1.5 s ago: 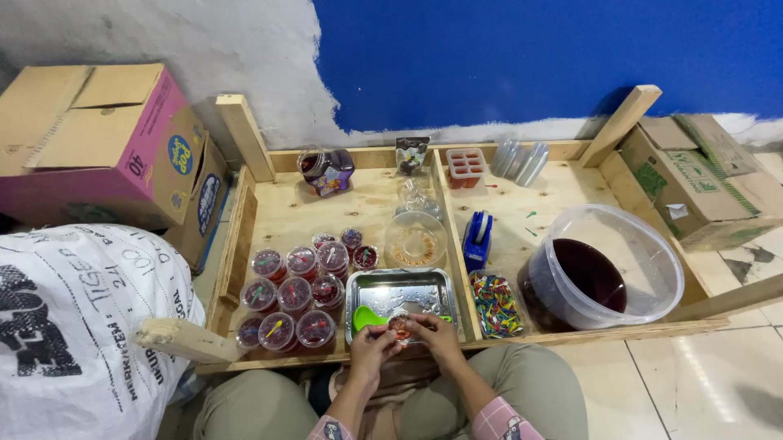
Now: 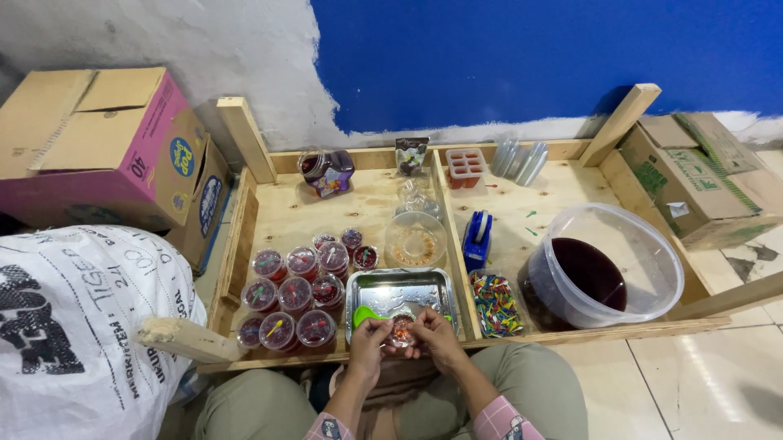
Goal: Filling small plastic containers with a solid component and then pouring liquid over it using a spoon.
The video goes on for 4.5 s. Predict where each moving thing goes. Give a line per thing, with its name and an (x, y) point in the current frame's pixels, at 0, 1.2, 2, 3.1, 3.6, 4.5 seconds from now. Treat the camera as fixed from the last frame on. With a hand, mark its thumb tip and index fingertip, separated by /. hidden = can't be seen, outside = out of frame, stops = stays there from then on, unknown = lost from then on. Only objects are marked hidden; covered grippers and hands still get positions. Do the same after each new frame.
small lidded cup of red jelly: (403, 331) (402, 330) (410, 328) (405, 320) (409, 322) (414, 314)
left hand: (390, 323)/(387, 326) (388, 308)/(404, 316) (396, 310)/(405, 316) (395, 304)/(403, 310) (396, 303)/(406, 311) (393, 304)/(399, 305)
right hand: (409, 326)/(420, 328) (408, 325)/(420, 329) (413, 316)/(419, 331) (403, 330)/(399, 313) (404, 333)/(403, 305) (414, 319)/(414, 302)

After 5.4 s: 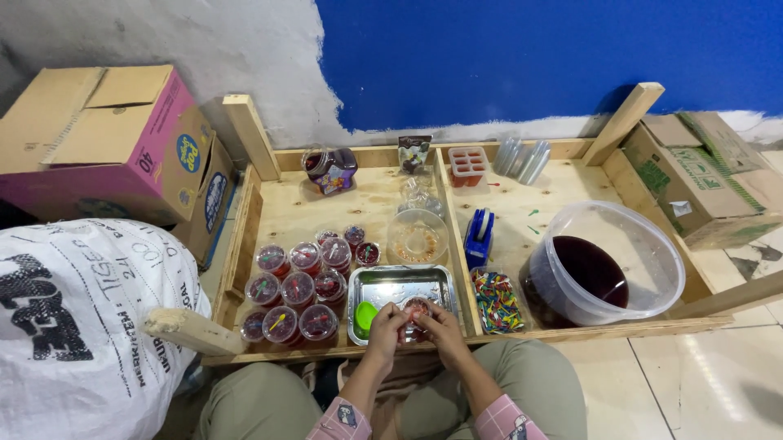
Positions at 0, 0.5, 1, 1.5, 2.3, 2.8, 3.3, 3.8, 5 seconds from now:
tiny red plastic spoon: hidden hidden hidden hidden hidden (470, 290) (412, 303) stops
left hand: (407, 309)/(401, 322) (407, 308)/(406, 325) (407, 311)/(405, 306) (396, 310)/(399, 300) (392, 311)/(397, 301) (396, 311)/(399, 300) (405, 314)/(403, 300) stops
right hand: (418, 316)/(414, 301) (429, 302)/(414, 299) (429, 305)/(422, 302) (502, 306)/(506, 298) (502, 315)/(494, 313) (478, 287)/(482, 270) (428, 309)/(430, 293) (417, 312)/(418, 295) (487, 249)/(491, 252)

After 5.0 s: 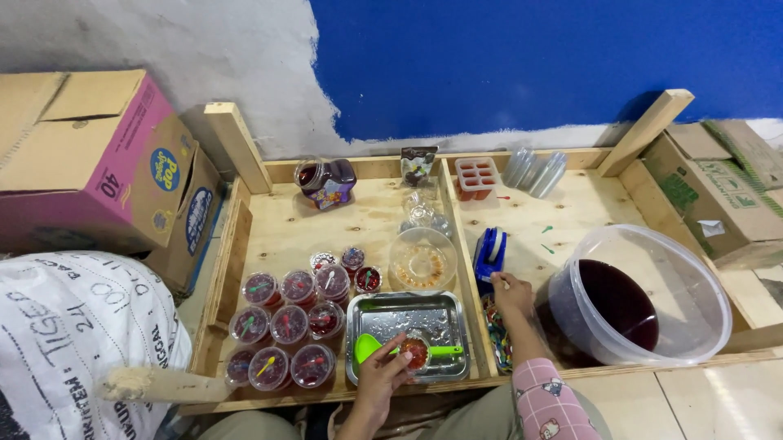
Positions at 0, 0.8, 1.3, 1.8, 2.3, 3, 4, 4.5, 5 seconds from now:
small lidded cup of red jelly: (414, 353) (413, 355) (413, 355) (413, 358) (405, 361) (412, 386) (414, 411) (404, 408) (395, 391)
left hand: (410, 358)/(402, 334) (410, 358)/(404, 337) (411, 359)/(404, 337) (411, 360)/(405, 339) (403, 360)/(396, 339) (408, 380)/(405, 354) (410, 407)/(412, 372) (400, 398)/(398, 370) (395, 389)/(393, 360)
right hand: (494, 274)/(498, 276) (494, 275)/(494, 280) (488, 287)/(490, 293) (496, 288)/(507, 286) (461, 305)/(464, 306) (421, 372)/(423, 369) (416, 394)/(408, 364) (409, 387)/(402, 364) (404, 373)/(395, 359)

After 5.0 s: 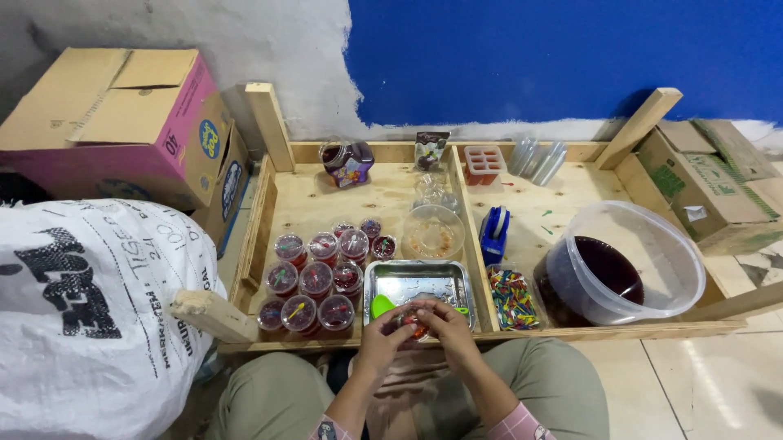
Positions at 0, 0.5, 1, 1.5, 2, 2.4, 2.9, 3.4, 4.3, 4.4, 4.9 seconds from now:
small lidded cup of red jelly: (415, 324) (405, 286) (395, 253) (361, 201) (355, 216) stops
green plastic ladle spoon: (385, 307) (385, 307) (385, 307) (385, 307) (385, 307) (385, 307) (385, 307) (385, 307) (385, 307) (385, 307) (411, 312)
tiny red plastic spoon: hidden (404, 283) (393, 250) (360, 198) (354, 214) (351, 212) (351, 212) (351, 212) hidden hidden hidden
small empty clear plastic cup: hidden hidden hidden hidden hidden hidden (433, 178) (423, 232) (396, 321) stops
left hand: (412, 329)/(411, 307) (383, 299)/(384, 286) (387, 283)/(382, 262) (381, 274)/(390, 260) (379, 278)/(394, 265) (383, 280)/(398, 269) (384, 280)/(398, 268) (403, 297)/(409, 282) (385, 315)/(391, 303) stops
right hand: (420, 315)/(413, 304) (415, 285)/(412, 276) (408, 254)/(406, 247) (371, 201)/(369, 198) (364, 212)/(360, 212) (406, 190)/(406, 179) (424, 189)/(432, 175) (438, 228)/(431, 218) (420, 314)/(416, 303) (433, 308)/(434, 297) (443, 313)/(439, 304)

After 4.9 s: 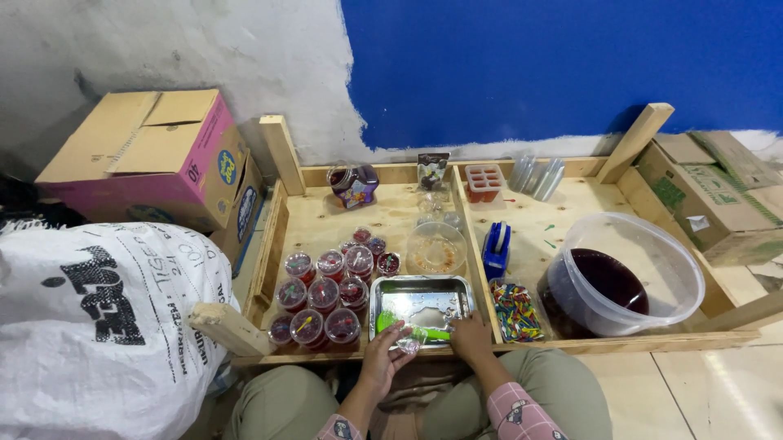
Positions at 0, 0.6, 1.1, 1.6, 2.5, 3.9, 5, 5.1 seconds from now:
green plastic ladle spoon: (423, 332) (472, 292) (645, 257) (635, 264) (620, 273) hidden (624, 283) (623, 286)
right hand: (455, 334)/(451, 325) (514, 294)/(510, 296) (700, 273)/(684, 271) (604, 301)/(609, 292) (618, 281)/(620, 276) (608, 288)/(614, 289) (633, 271)/(631, 274) (626, 274)/(626, 280)

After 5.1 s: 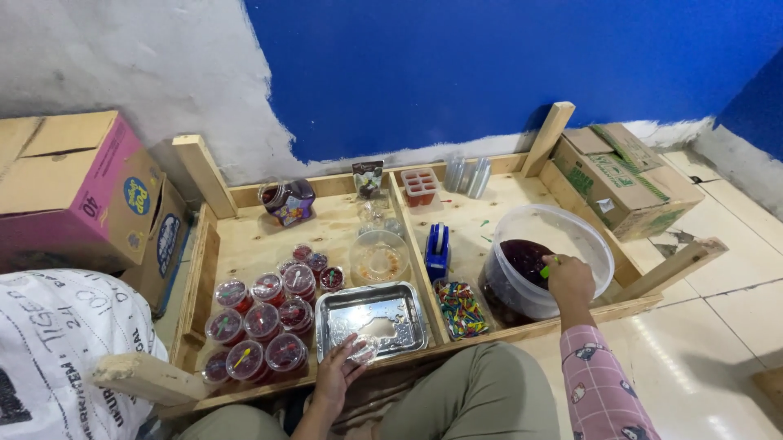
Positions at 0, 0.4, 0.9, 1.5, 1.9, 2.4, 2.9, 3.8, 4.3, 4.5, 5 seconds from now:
green plastic ladle spoon: (547, 270) (537, 278) (544, 260) (543, 275) (540, 258) (544, 281) (547, 250) (543, 253) (545, 275) (537, 273) (546, 267)
right hand: (548, 258)/(550, 264) (554, 259)/(547, 275) (548, 251)/(550, 248) (558, 254)/(553, 271) (553, 254)/(551, 253) (548, 262)/(556, 276) (560, 252)/(557, 250) (555, 252)/(551, 251) (546, 267)/(553, 281) (556, 257)/(547, 271) (540, 272)/(549, 273)

